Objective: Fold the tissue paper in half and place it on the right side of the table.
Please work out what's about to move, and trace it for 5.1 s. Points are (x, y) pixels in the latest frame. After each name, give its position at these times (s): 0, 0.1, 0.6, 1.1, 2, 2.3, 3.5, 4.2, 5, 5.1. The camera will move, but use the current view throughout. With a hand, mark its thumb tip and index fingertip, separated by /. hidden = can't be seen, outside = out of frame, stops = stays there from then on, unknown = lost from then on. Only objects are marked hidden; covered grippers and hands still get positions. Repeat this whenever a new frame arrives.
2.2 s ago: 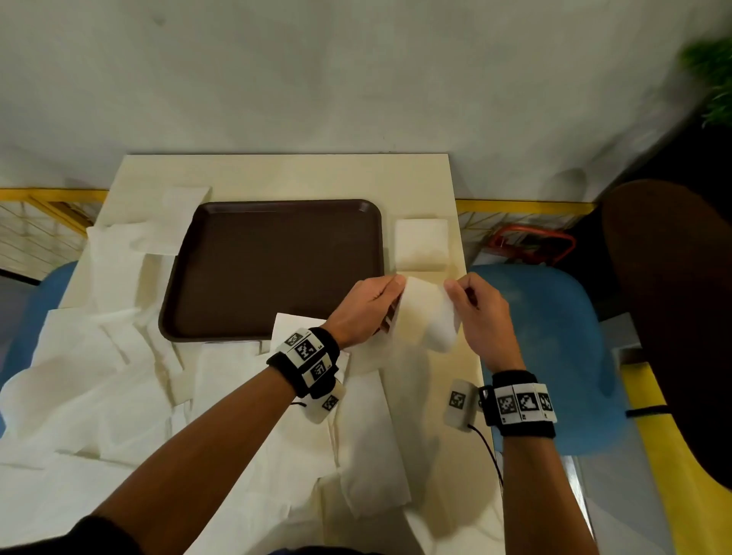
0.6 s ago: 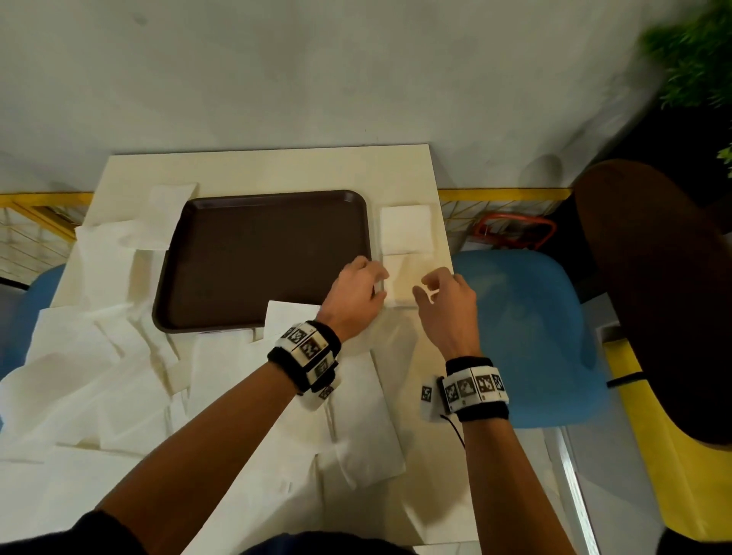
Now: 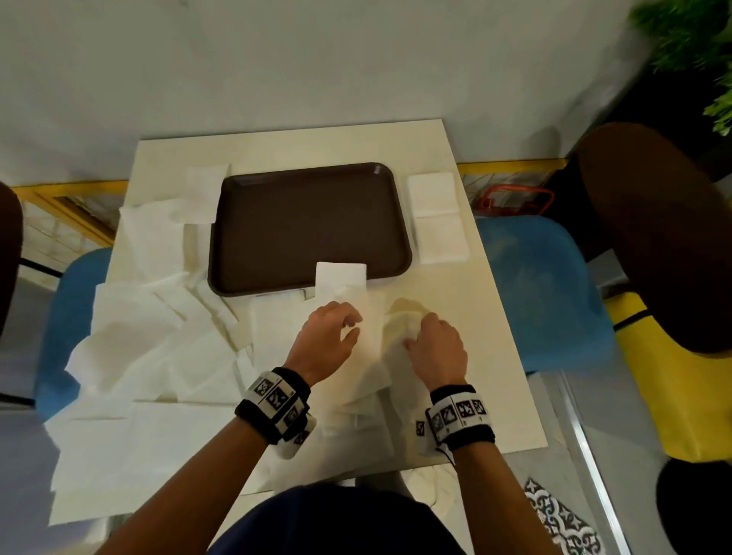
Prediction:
white tissue paper: (405, 364) (403, 369) (378, 335) (359, 336) (345, 323) (342, 310) (334, 306) (350, 297) (356, 292) (360, 291)
left hand: (357, 330)/(359, 323) (354, 336)/(356, 330) (346, 350)/(350, 286) (308, 307)/(327, 291) (305, 312)/(331, 308) (299, 300)/(326, 300) (291, 293)/(304, 276) (317, 286)/(331, 271) (335, 287)/(345, 272) (339, 285)/(348, 271)
right hand: (405, 337)/(424, 329) (409, 340)/(423, 338) (382, 318)/(398, 308) (350, 343)/(384, 308) (344, 326)/(355, 314) (341, 325)/(349, 313) (330, 326)/(343, 316) (356, 306)/(361, 300) (361, 307)/(370, 297) (372, 296)/(397, 285)

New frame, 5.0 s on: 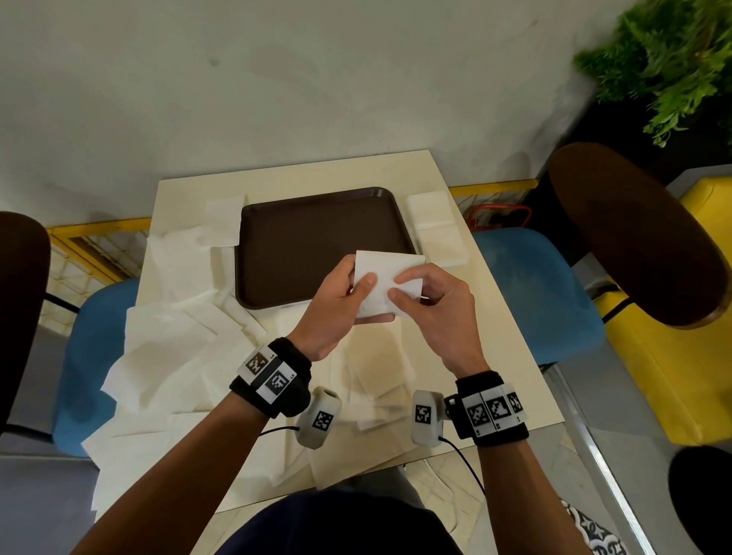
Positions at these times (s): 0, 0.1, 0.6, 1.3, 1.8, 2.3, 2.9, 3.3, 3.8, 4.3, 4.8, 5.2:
white tissue paper: (387, 283) (389, 282) (419, 282) (440, 254) (451, 233) (454, 227) (446, 237) (444, 245) stops
white tissue paper: hidden hidden hidden hidden hidden hidden hidden hidden hidden (368, 342) (364, 349) (377, 327)
left hand: (372, 276)/(377, 265) (374, 274)/(379, 264) (415, 258)/(411, 247) (445, 229)/(445, 232) (434, 216)/(436, 222) (438, 209)/(439, 214) (433, 232)/(429, 209) (431, 246)/(425, 237) (420, 245)/(416, 229) (352, 322)/(343, 304) (348, 318)/(347, 304) (374, 297)/(371, 296)
right hand: (394, 292)/(402, 282) (403, 281)/(424, 271) (435, 264)/(438, 252) (453, 229)/(451, 232) (466, 214)/(467, 218) (468, 205)/(482, 203) (464, 232)/(466, 229) (461, 243)/(462, 237) (461, 245)/(464, 236) (387, 322)/(400, 314) (377, 336)/(389, 326) (382, 321)/(392, 314)

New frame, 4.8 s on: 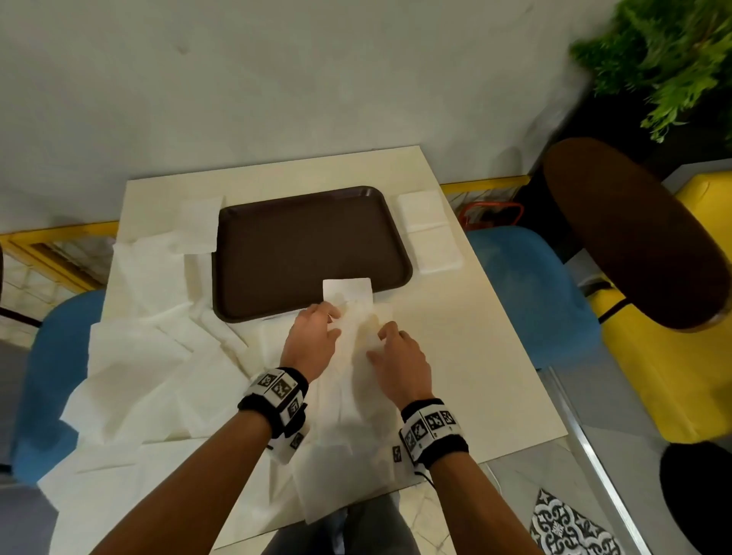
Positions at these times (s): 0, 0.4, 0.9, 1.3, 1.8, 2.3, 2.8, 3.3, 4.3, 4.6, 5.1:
white tissue paper: (355, 364) (369, 343) (373, 307) (376, 312) (407, 304) (401, 301) (441, 297) (462, 293) (452, 295) stops
left hand: (337, 330)/(336, 315) (364, 311)/(361, 309) (357, 309)/(359, 307) (334, 317)/(354, 273) (364, 295)/(391, 266) (367, 282)/(396, 264) (412, 280)/(434, 274) (442, 285)/(450, 281) (438, 296)/(438, 289) (440, 303)/(431, 290) (440, 311)/(434, 284)
right hand: (369, 349)/(382, 338) (374, 334)/(384, 325) (385, 319)/(394, 313) (393, 316)/(405, 312) (425, 287)/(431, 275) (418, 284)/(447, 263) (451, 287)/(476, 275) (464, 283)/(483, 274) (461, 298)/(451, 283) (471, 307)/(466, 284) (473, 300)/(476, 277)

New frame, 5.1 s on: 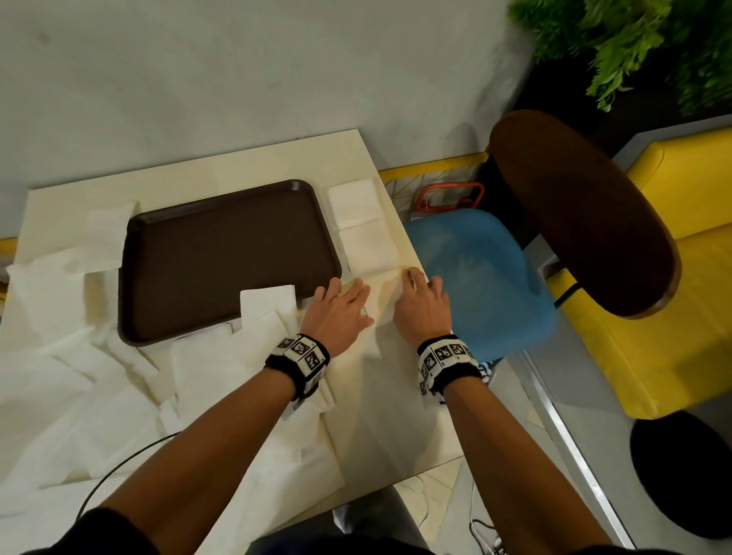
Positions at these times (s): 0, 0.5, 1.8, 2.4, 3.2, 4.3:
white tissue paper: (265, 352) (265, 352) (232, 372) (208, 394) (192, 363) (179, 382)
left hand: (369, 316)/(363, 286) (253, 340)/(258, 329) (194, 349)/(200, 359) (135, 375)/(161, 344) (144, 371)/(185, 361) (127, 370)/(153, 386)
right hand: (407, 300)/(411, 274) (339, 333)/(344, 320) (245, 391)/(298, 335) (208, 386)/(211, 370) (196, 348)/(222, 320) (178, 358)/(212, 324)

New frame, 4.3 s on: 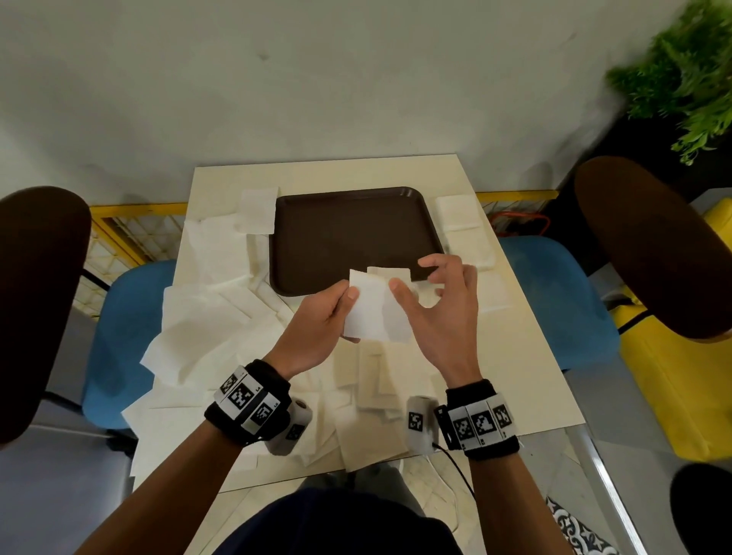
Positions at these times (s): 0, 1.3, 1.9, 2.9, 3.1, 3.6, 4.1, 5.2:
white tissue paper: (379, 307) (471, 329) (498, 300) (480, 293) (481, 292) (476, 291) (487, 288) (487, 288)
white tissue paper: (402, 289) (402, 289) (402, 289) (402, 289) (402, 289) (402, 289) (402, 289) (383, 282)
left hand: (352, 289)/(358, 307) (469, 287)/(468, 305) (493, 269)/(488, 280) (470, 285)/(463, 276) (469, 283)/(464, 275) (471, 288)/(465, 277) (386, 293)/(375, 285) (342, 272)/(359, 250)
right hand: (395, 284)/(422, 264) (475, 284)/(487, 298) (512, 279)/(531, 294) (498, 281)/(509, 280) (499, 280)/(509, 277) (496, 284)/(499, 274) (446, 283)/(450, 282) (391, 303)/(385, 293)

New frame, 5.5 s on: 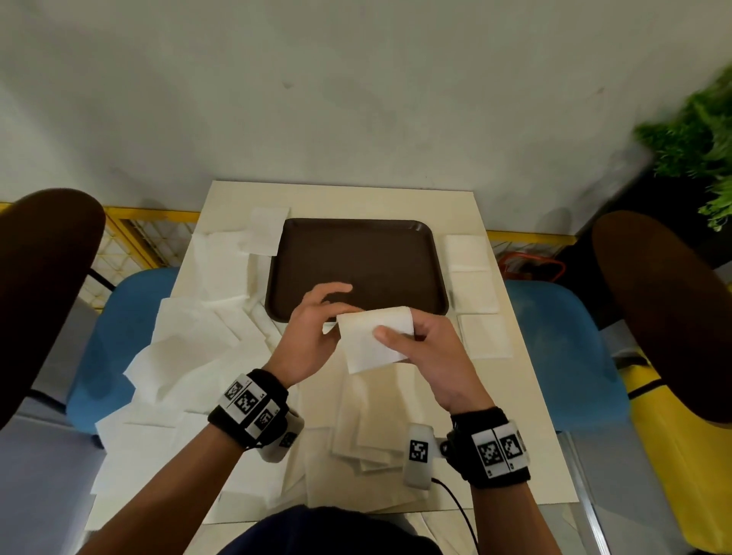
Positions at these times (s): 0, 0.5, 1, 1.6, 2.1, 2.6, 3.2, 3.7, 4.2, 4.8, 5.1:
white tissue paper: (375, 338) (377, 306) (373, 304) (385, 332) (437, 357) (495, 345) (496, 332) (487, 336) stops
left hand: (346, 330)/(364, 312) (347, 296)/(372, 295) (331, 289)/(360, 293) (378, 304)/(369, 322) (436, 316)/(434, 341) (476, 311)/(462, 336) (476, 334)/(469, 328) (468, 335)/(470, 323) (440, 347)/(437, 335) (372, 387)/(362, 378) (384, 380)/(376, 373)
right hand: (380, 328)/(378, 314) (386, 294)/(386, 293) (378, 299)/(396, 322) (386, 300)/(400, 281) (439, 321)/(447, 333) (526, 319)/(537, 334) (511, 327)/(520, 330) (502, 333)/(499, 327) (485, 338)/(486, 331) (404, 400)/(410, 382) (401, 394)/(413, 378)

